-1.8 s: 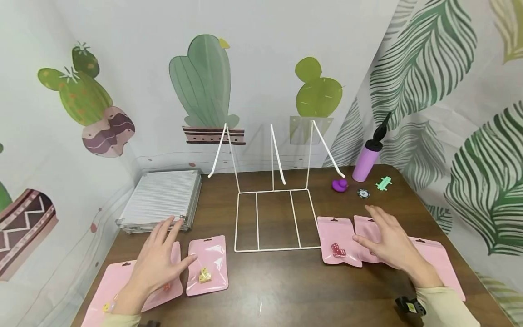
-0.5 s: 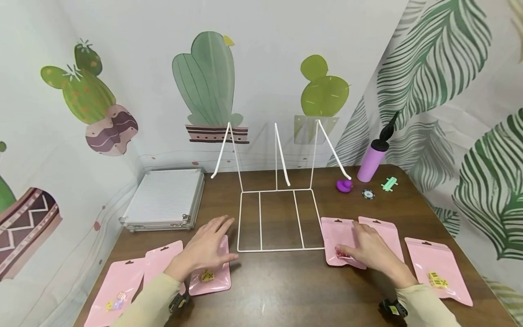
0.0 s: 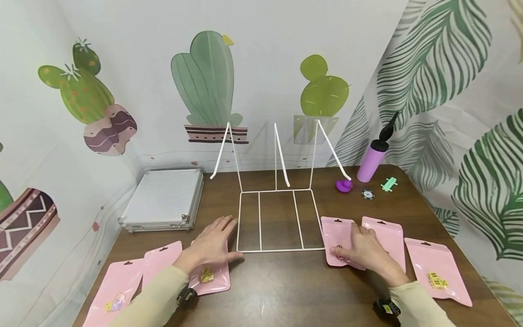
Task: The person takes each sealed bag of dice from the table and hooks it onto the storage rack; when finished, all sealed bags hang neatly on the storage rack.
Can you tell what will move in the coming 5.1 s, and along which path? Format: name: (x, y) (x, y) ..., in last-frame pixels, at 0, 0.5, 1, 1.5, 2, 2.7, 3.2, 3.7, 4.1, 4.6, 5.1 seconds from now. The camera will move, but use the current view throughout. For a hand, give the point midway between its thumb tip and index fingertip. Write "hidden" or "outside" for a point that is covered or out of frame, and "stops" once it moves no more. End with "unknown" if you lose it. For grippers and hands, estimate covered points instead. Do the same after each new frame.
pink bag of red dice: (341, 242) (338, 242) (336, 242) (336, 242) (338, 238) (340, 229) (341, 226) (343, 225) (346, 222) (352, 214) (352, 216)
right hand: (345, 239) (344, 238) (345, 237) (344, 236) (345, 231) (349, 220) (349, 217) (352, 216) (357, 215) (366, 208) (367, 212)

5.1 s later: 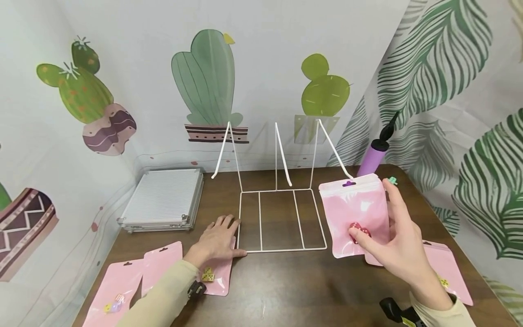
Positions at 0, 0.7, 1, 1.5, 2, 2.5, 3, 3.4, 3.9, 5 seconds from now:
pink bag of red dice: (355, 215) (356, 210) (354, 208) (322, 153) (320, 149) (319, 144) stops
right hand: (370, 212) (369, 204) (365, 200) (332, 148) (329, 142) (336, 147) (339, 157) (347, 173) (356, 191) (381, 224)

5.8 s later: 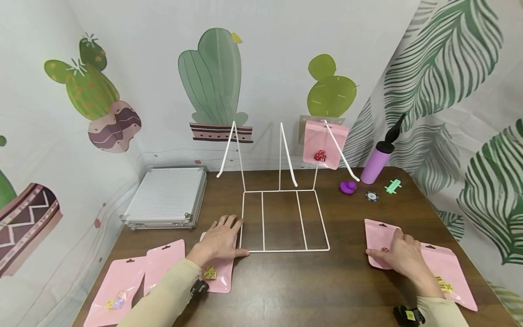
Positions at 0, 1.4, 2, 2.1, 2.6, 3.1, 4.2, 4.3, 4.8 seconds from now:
pink bag of red dice: (385, 244) (381, 243) (380, 241) (379, 240) (374, 233) (370, 227) (372, 222) (373, 223) (375, 231)
right hand: (387, 242) (395, 238) (393, 235) (392, 234) (385, 227) (378, 219) (381, 215) (382, 216) (387, 224)

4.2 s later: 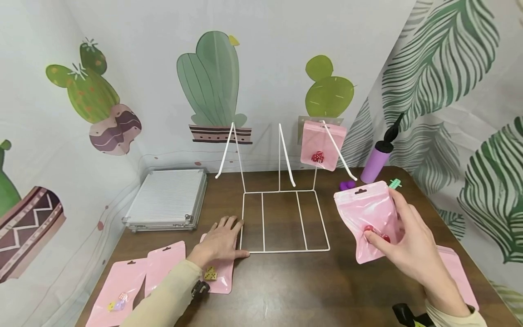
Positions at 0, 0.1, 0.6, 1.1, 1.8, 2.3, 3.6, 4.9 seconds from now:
pink bag of red dice: (369, 221) (370, 222) (370, 227) (367, 218) (360, 211) (358, 210) (322, 145) (322, 145)
right hand: (379, 214) (380, 215) (385, 222) (383, 213) (374, 205) (370, 203) (337, 147) (375, 186)

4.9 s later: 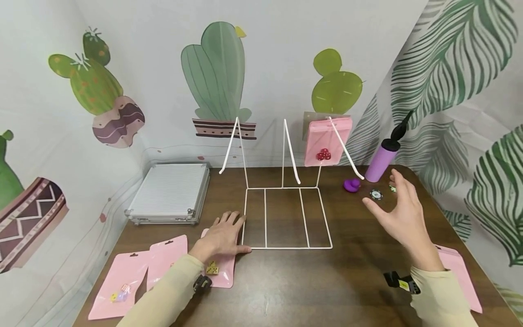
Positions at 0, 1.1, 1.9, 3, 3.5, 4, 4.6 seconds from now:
pink bag of yellow dice: (447, 275) (447, 275) (444, 274) (438, 272) (436, 270) (426, 264) (391, 254)
right hand: (381, 185) (428, 226) (447, 247) (447, 263) (447, 256) (435, 246) (395, 239)

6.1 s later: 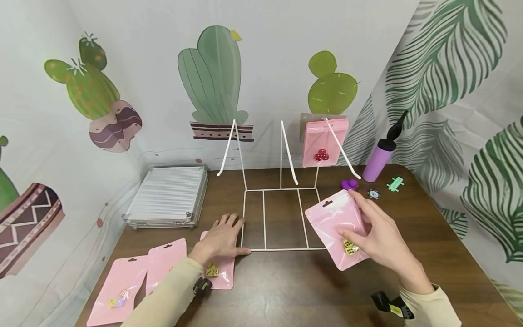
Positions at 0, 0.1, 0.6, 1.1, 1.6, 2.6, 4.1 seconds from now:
pink bag of yellow dice: (339, 230) (337, 229) (324, 220) (313, 212) (310, 209) (301, 200) (283, 147)
right hand: (346, 213) (344, 212) (334, 206) (324, 199) (321, 196) (314, 184) (303, 146)

